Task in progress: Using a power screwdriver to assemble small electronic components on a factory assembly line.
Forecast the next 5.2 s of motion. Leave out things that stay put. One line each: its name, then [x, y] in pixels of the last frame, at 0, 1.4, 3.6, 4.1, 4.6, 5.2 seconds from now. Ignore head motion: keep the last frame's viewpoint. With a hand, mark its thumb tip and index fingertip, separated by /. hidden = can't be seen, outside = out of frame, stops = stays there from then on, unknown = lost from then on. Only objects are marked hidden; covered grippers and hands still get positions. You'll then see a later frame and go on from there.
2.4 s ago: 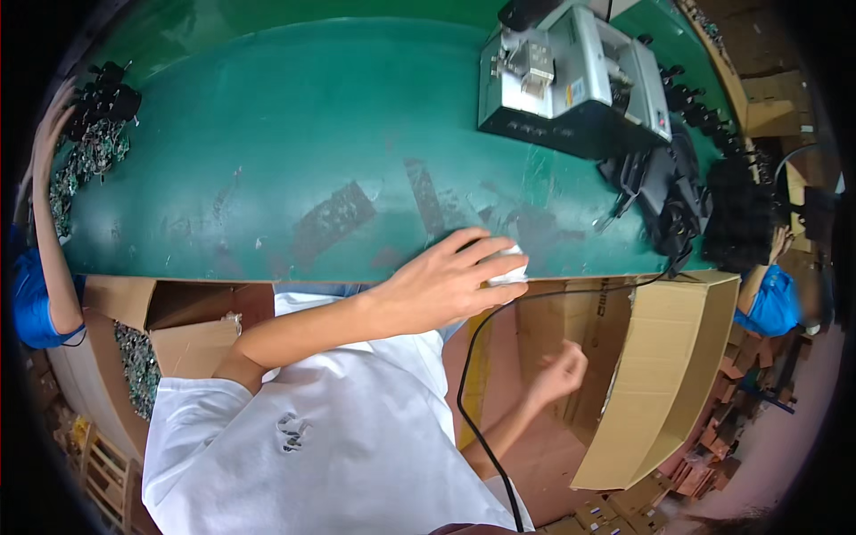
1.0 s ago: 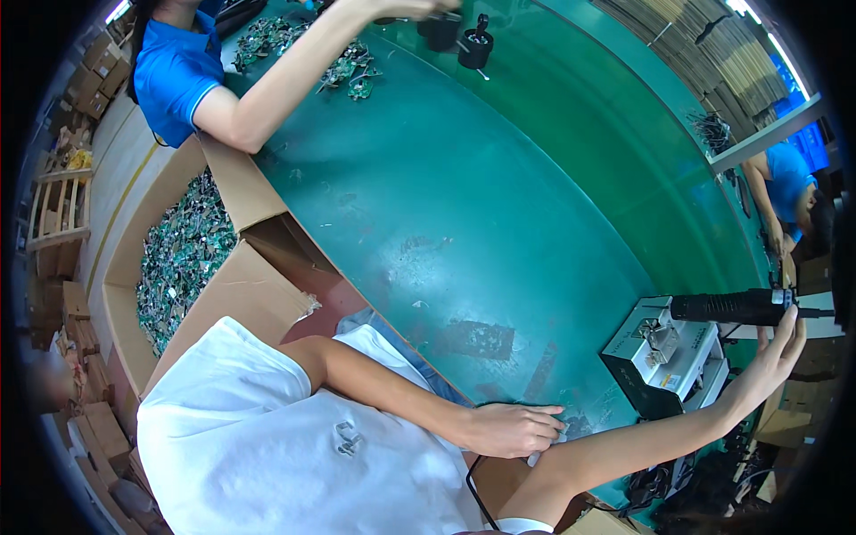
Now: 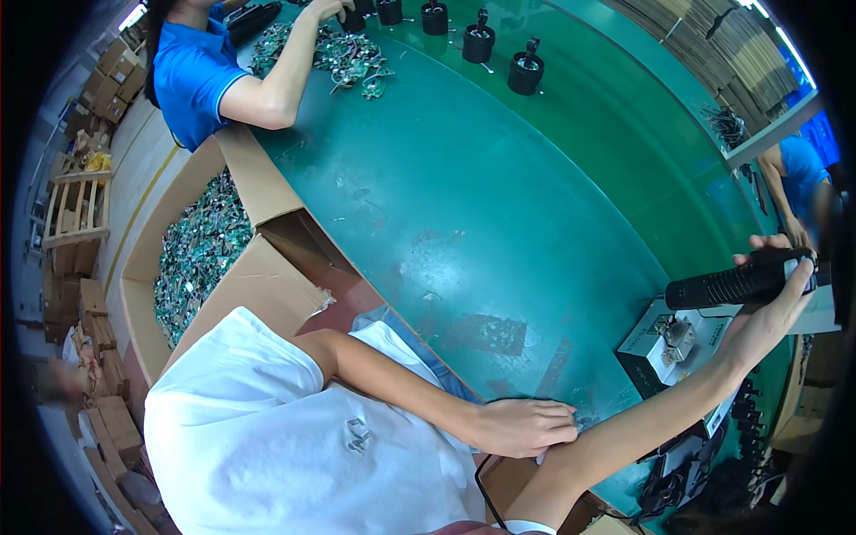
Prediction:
black power screwdriver: [738, 284] [753, 313] [746, 309] [748, 301] [730, 289] [743, 294]
left hand: [541, 452]/[563, 440] [506, 519]/[528, 507] [526, 515]/[543, 515] [589, 279]/[600, 283] [592, 268]/[601, 269] [592, 265]/[599, 264]
right hand: [804, 263]/[797, 230] [822, 329]/[818, 313] unknown

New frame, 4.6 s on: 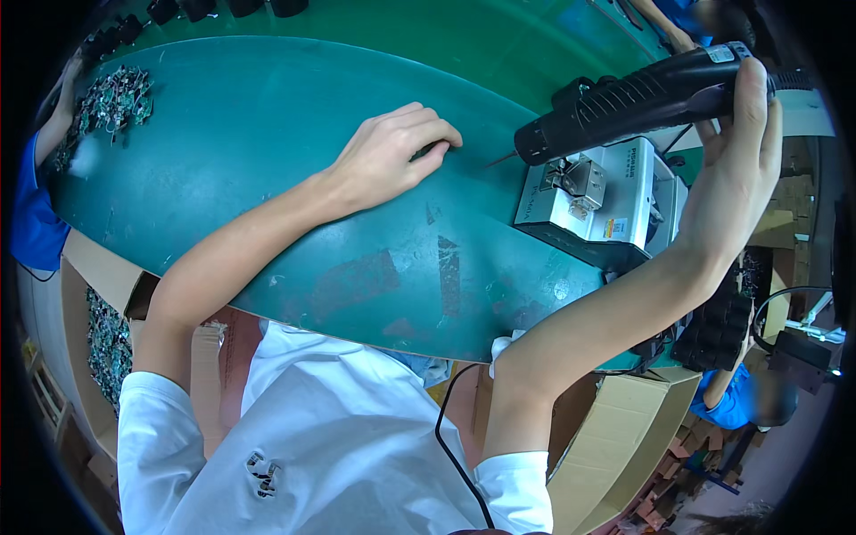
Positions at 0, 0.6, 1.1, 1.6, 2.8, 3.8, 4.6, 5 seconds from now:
black power screwdriver: [631, 104] [656, 106] [653, 117] [655, 102] [642, 118] [731, 210] [669, 155] [612, 150]
black cylindrical housing with circuit board: hidden hidden hidden hidden hidden [547, 75] [485, 165] [487, 168]
left hand: [438, 147]/[450, 143] [436, 143]/[445, 139] [437, 145]/[447, 140] [434, 143]/[444, 141] [435, 145]/[446, 142] [551, 103]/[544, 51] [466, 189]/[502, 153] [469, 190]/[502, 154]
right hand: [748, 71]/[725, 63] [774, 94]/[721, 33] [748, 76]/[711, 48] [672, 73]/[714, 55] [772, 83]/[712, 38] unknown

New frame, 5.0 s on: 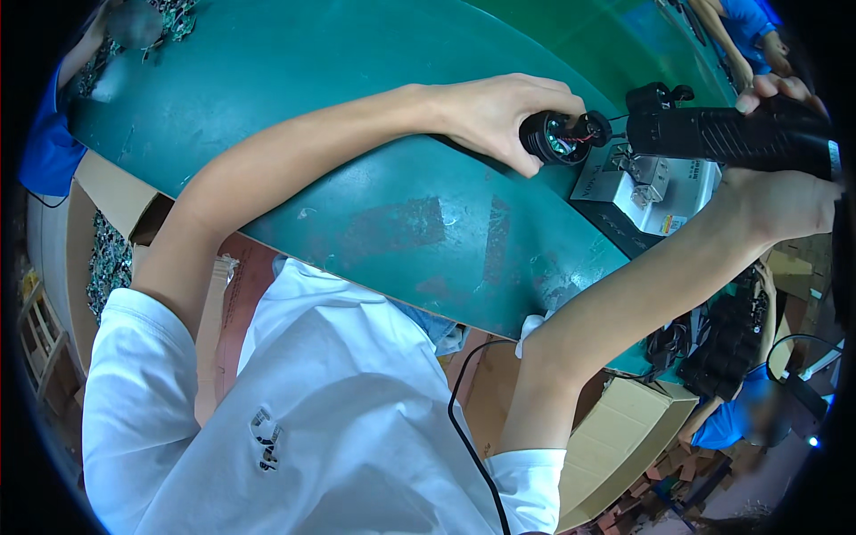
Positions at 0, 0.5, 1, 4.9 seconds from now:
black power screwdriver: [733, 138] [725, 129] hidden [711, 112]
left hand: [532, 156]/[571, 128] [533, 156]/[567, 126] [530, 164]/[562, 130] [548, 137]/[562, 87]

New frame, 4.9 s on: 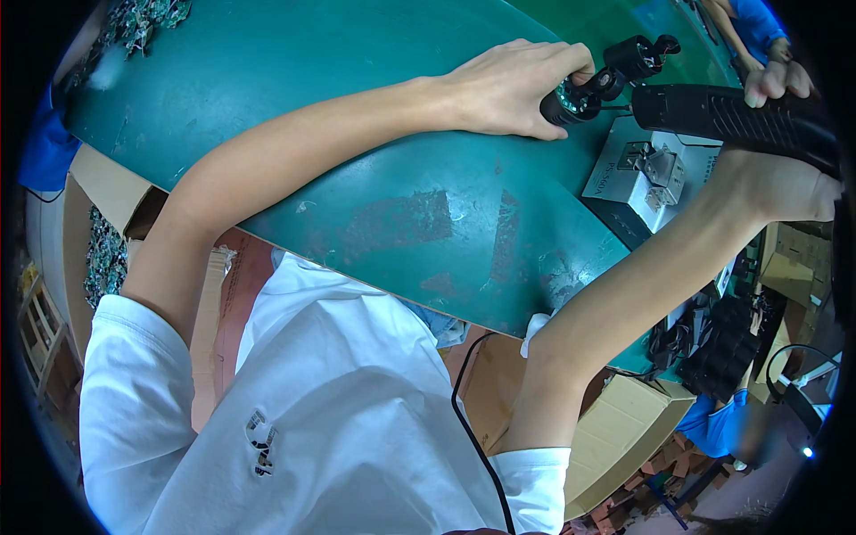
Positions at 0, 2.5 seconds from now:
left hand: [560, 130]/[576, 79] [605, 59]/outside

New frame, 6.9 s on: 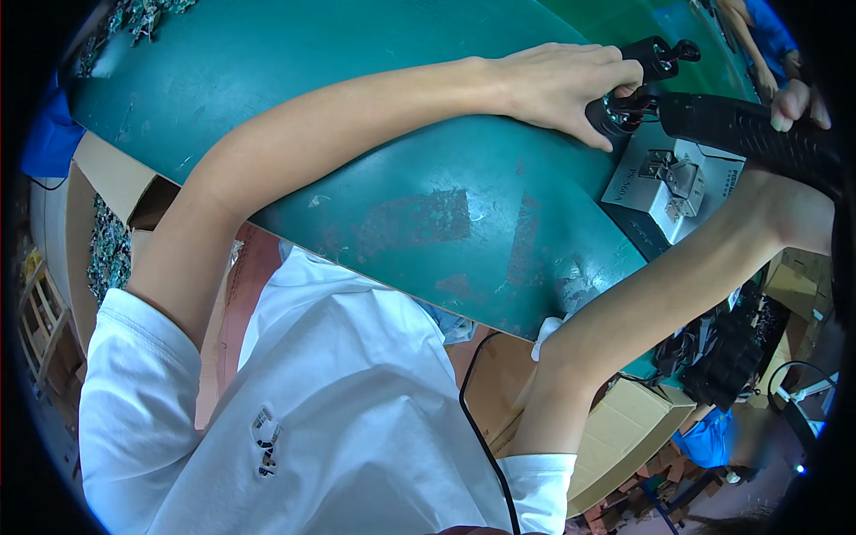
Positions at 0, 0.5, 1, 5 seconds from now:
black cylindrical housing with circuit board: [614, 115] [613, 44] hidden hidden
black cylindrical housing with circuit board: hidden hidden [586, 17] [623, 141]
left hand: [604, 144]/[619, 90] [599, 68]/[612, 21] [592, 28]/outside [614, 162]/[634, 120]

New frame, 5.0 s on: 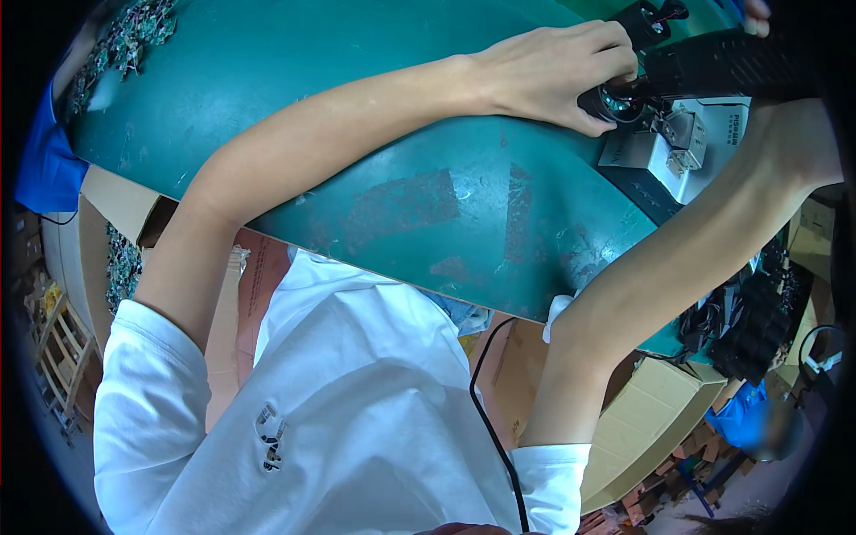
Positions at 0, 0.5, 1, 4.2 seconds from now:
black cylindrical housing with circuit board: hidden hidden outside [600, 68]
left hand: [608, 126]/[621, 78] [609, 118]/[623, 60] outside [594, 101]/[609, 46]

